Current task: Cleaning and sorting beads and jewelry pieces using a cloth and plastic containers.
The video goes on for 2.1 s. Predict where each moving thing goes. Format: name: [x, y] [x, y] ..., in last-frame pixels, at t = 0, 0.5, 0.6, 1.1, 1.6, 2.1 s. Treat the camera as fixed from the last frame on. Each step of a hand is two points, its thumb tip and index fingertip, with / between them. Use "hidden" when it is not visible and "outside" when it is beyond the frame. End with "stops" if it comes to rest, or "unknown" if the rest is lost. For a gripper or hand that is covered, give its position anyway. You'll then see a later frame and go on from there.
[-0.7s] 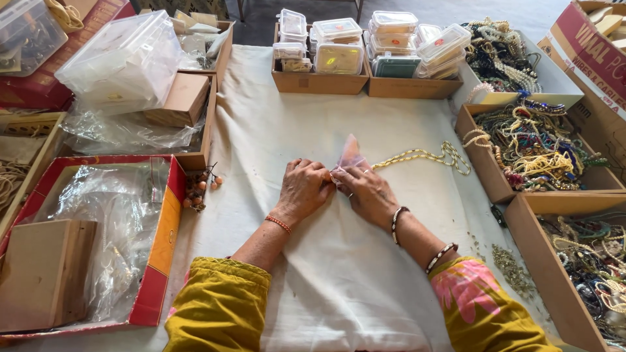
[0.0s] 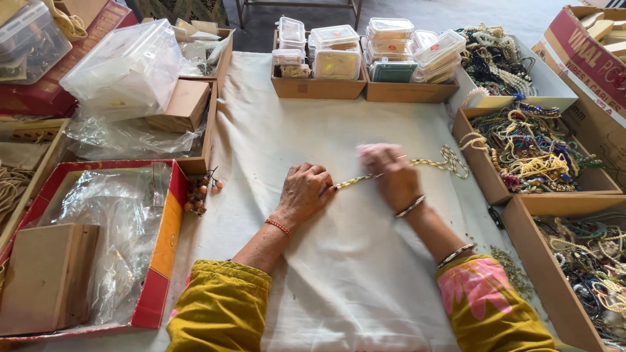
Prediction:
pink cloth: [377, 154] [388, 149] [399, 147] [339, 158] [400, 139] [361, 150]
gold and white beaded necklace: [419, 161] [394, 164] [400, 165] [411, 162] [399, 164] [421, 159]
right hand: [374, 162]/[364, 150] [403, 161]/[402, 153] [420, 158]/[418, 150] [353, 183]/[347, 174] [417, 158]/[410, 141] [380, 169]/[380, 162]

